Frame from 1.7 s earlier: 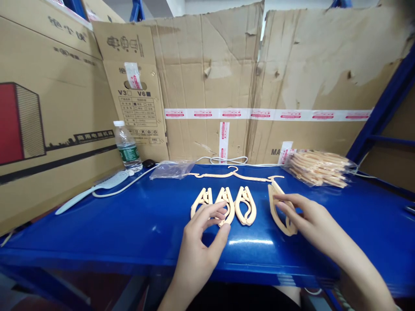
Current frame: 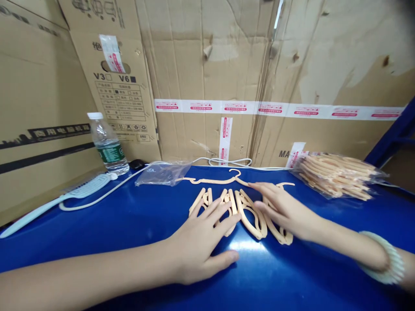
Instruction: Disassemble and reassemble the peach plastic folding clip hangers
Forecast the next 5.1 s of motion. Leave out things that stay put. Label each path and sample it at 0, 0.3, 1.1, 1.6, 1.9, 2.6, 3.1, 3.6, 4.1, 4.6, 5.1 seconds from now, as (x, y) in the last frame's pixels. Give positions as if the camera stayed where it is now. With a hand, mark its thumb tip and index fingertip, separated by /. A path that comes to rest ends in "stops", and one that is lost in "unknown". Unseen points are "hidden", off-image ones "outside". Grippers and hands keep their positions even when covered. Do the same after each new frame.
peach plastic folding hanger: (235, 180) (234, 179) (265, 164) (244, 193) (242, 188) (237, 179) (242, 202) (240, 229) (240, 225) (241, 226) (249, 227)
left hand: (238, 256)/(245, 215) (220, 218)/(231, 199) (201, 185)/(197, 173) (208, 199)/(218, 190) (207, 191)/(213, 191) (207, 187)/(209, 187) (207, 183)/(204, 179) (225, 205)/(220, 195) (224, 213)/(213, 207) (229, 223)/(232, 217) (230, 239)/(242, 218)
right hand: (256, 203)/(247, 187) (258, 186)/(254, 187) (281, 188)/(278, 186) (275, 210)/(262, 198) (297, 205)/(278, 187) (288, 197)/(283, 182) (284, 190)/(279, 181) (262, 222)/(257, 229) (269, 251)/(248, 217) (274, 265)/(247, 221) (283, 270)/(256, 228)

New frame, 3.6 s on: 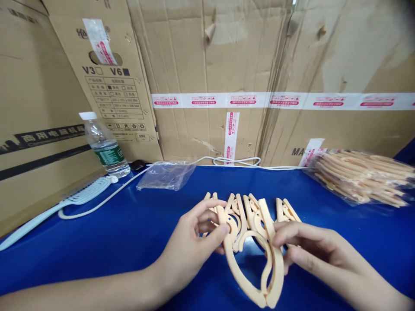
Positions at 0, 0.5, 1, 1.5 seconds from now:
peach plastic folding hanger: (254, 252) (254, 246) (255, 248) (265, 249)
left hand: (235, 224)/(228, 206) (235, 233)/(221, 224) (241, 246)/(244, 237) (243, 269)/(257, 242)
right hand: (283, 250)/(276, 254) (293, 286)/(263, 238) (300, 308)/(262, 242) (310, 309)/(272, 248)

